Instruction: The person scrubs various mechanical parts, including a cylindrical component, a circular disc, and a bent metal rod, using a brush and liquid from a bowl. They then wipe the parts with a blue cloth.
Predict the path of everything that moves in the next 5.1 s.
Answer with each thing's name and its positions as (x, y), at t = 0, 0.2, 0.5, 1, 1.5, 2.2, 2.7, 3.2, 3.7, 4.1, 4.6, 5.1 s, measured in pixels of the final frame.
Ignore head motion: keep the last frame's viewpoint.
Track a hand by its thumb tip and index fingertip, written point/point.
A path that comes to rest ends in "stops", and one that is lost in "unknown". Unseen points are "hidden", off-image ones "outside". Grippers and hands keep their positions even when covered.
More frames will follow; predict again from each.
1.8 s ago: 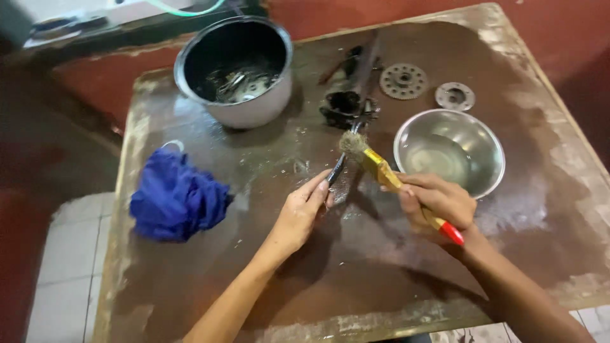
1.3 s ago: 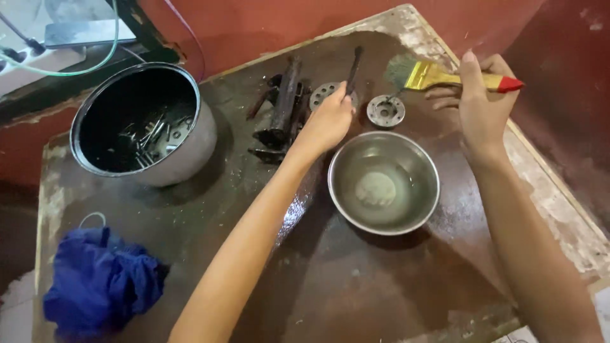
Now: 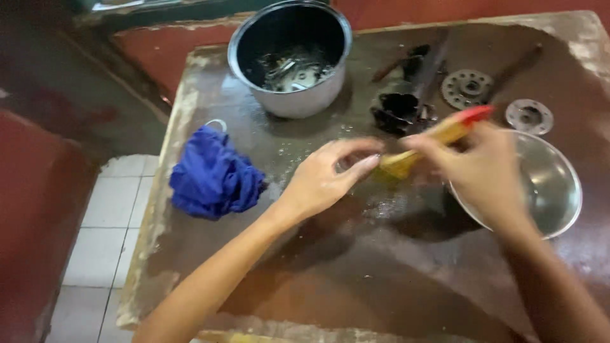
yellow paintbrush with red tip: (425, 143) (318, 176) (290, 202) (283, 203) (266, 198) (223, 205) stops
bent black metal rod: (508, 74) (508, 74) (508, 74) (508, 74) (508, 74) (508, 74) (508, 74) (508, 74) (508, 74) (503, 69) (495, 87) (419, 79)
blue cloth: (215, 176) (215, 176) (215, 176) (215, 176) (215, 176) (164, 190) (179, 178) (284, 134) (443, 178) (483, 191) (466, 194) (458, 189)
left hand: (375, 160)/(378, 143) (309, 196)/(307, 181) (293, 209)/(285, 194) (261, 202)/(258, 186) (249, 194)/(228, 169) (145, 201)/(125, 187) (139, 153)/(148, 144) (262, 109)/(275, 100) (485, 61)/(485, 73) (501, 86)/(485, 76) (488, 113)/(478, 96) (392, 110)/(401, 115)
right hand: (417, 138)/(424, 143) (315, 157)/(320, 171) (280, 174)/(294, 174) (273, 177)/(295, 174) (253, 172)/(276, 180) (213, 179)/(233, 183) (223, 165)/(236, 159) (272, 185)/(317, 98) (439, 193)/(500, 143) (474, 206)/(516, 164) (463, 211)/(509, 165) (451, 199)/(496, 159)

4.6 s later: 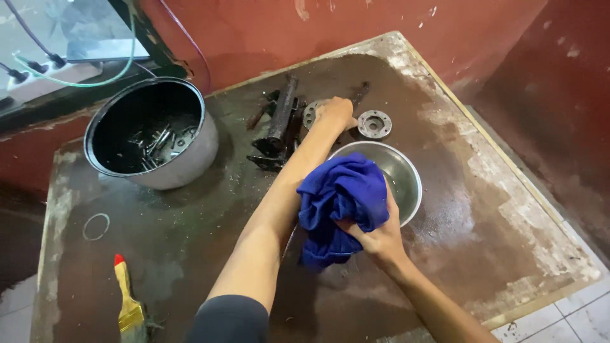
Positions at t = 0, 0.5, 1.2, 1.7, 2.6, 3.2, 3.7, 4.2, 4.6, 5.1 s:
bent black metal rod: (353, 103) (268, 122) (224, 169) (228, 186) (264, 181) (246, 232) (239, 209) hidden hidden hidden
blue cloth: (341, 205) (295, 229) (137, 268) (179, 265) (208, 263) (208, 251) (198, 283) (210, 251) (206, 253) (213, 247)
left hand: (354, 125)/(343, 114) (248, 157)/(263, 156) (198, 245)/(215, 230) (209, 270)/(219, 249) (239, 259)/(252, 246) (240, 258)/(247, 238) (218, 274)/(229, 260) (232, 249)/(238, 232) (237, 251)/(239, 231) (226, 258)/(229, 242)
right hand: (337, 222)/(357, 172) (319, 218)/(331, 176) (221, 259)/(183, 236) (251, 257)/(214, 234) (270, 263)/(240, 239) (264, 247)/(240, 222) (262, 275)/(229, 253) (259, 248)/(239, 223) (257, 249)/(235, 220) (263, 239)/(244, 210)

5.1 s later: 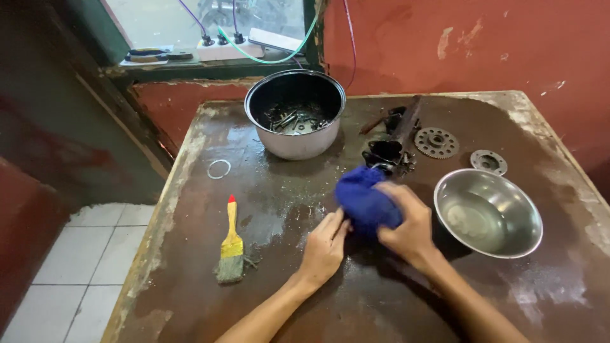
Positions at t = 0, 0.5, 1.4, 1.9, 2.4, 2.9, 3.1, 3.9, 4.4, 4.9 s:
bent black metal rod: hidden hidden (347, 211) (360, 185) (372, 167) (370, 173) (362, 184) (367, 194) (363, 207) (360, 194)
blue cloth: (367, 200) (361, 205) (366, 199) (347, 226) (367, 207) (364, 219) (353, 220) (359, 238) (386, 213) (353, 229)
right hand: (377, 222)/(373, 189) (372, 228)/(370, 196) (369, 222)/(372, 175) (365, 250)/(351, 214) (365, 227)/(373, 197) (358, 215)/(373, 202) (364, 232)/(365, 198) (357, 225)/(371, 205) (378, 213)/(380, 191) (354, 239)/(344, 214)

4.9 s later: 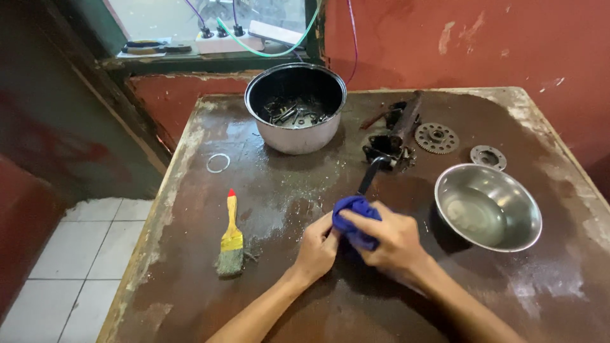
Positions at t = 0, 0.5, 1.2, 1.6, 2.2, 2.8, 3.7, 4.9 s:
bent black metal rod: (364, 188) (366, 203) (376, 202) (379, 177) (359, 219) (379, 183) (377, 180) (351, 192)
blue cloth: (356, 222) (389, 203) (391, 201) (372, 215) (377, 207) (371, 213) (374, 213) (351, 225)
left hand: (343, 224)/(350, 207) (353, 226)/(356, 201) (354, 229)/(363, 209) (357, 223)/(361, 202) (349, 218)/(358, 230) (342, 211)/(342, 220) (344, 222)/(352, 229) (335, 219)/(350, 218)
right hand: (357, 232)/(348, 207) (381, 203)/(382, 181) (388, 193)/(397, 174) (367, 218)/(367, 194) (370, 217)/(370, 191) (365, 225)/(360, 199) (378, 216)/(370, 191) (362, 231)/(365, 203)

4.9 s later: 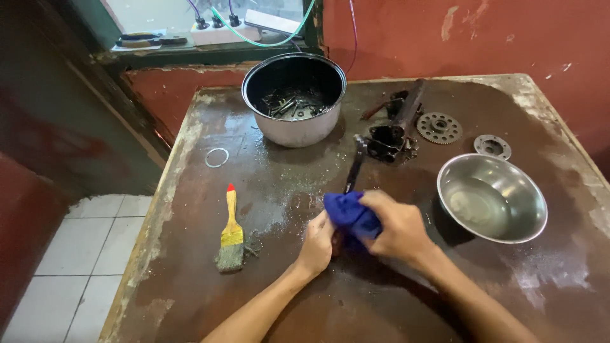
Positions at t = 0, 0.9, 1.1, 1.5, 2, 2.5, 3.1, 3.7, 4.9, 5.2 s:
bent black metal rod: (351, 183) (356, 181) (342, 180) (333, 162) (308, 162) (325, 169) (361, 180) (359, 182) (357, 204) (351, 214)
blue cloth: (352, 217) (363, 211) (355, 212) (354, 210) (349, 208) (345, 216) (351, 216) (362, 216) (381, 195) (373, 204)
left hand: (335, 211)/(350, 210) (336, 211)/(349, 220) (338, 220)/(352, 204) (345, 208)/(349, 199) (323, 209)/(328, 200) (329, 219)/(336, 209) (344, 219)/(353, 208) (337, 219)/(343, 218) (340, 215)/(353, 209) (338, 213)/(356, 221)
right hand: (362, 223)/(365, 194) (362, 218)/(368, 191) (355, 223)/(365, 188) (369, 229)/(377, 181) (381, 199)/(381, 183) (370, 204)/(375, 157) (353, 232)/(338, 204) (360, 237)/(337, 202) (378, 191)/(388, 168) (370, 209)/(372, 182)

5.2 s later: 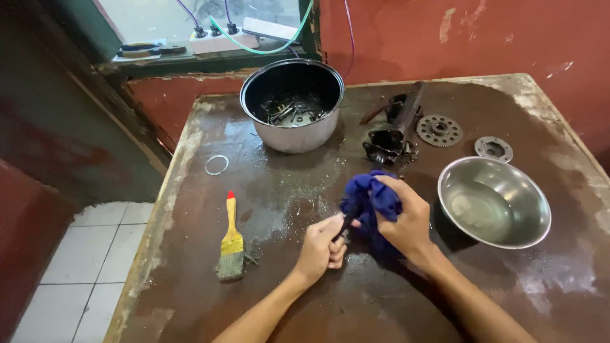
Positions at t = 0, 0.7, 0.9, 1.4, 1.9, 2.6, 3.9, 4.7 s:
bent black metal rod: (350, 217) (369, 119) (355, 150) (378, 114) (371, 91) (376, 104) (383, 102) (381, 111)
blue cloth: (373, 207) (356, 176) (377, 147) (372, 169) (368, 142) (368, 152) (381, 151) (368, 161)
left hand: (337, 216)/(355, 224) (327, 146)/(336, 165) (340, 152)/(349, 179) (353, 165)/(352, 165) (335, 146)/(347, 150) (342, 155)/(347, 165) (345, 155)/(344, 145) (339, 164)/(343, 158)
right hand: (369, 212)/(371, 185) (358, 171)/(349, 139) (379, 142)/(389, 109) (374, 183)/(361, 143) (370, 144)/(370, 100) (378, 143)/(377, 107) (389, 124)/(401, 92) (369, 174)/(359, 135)

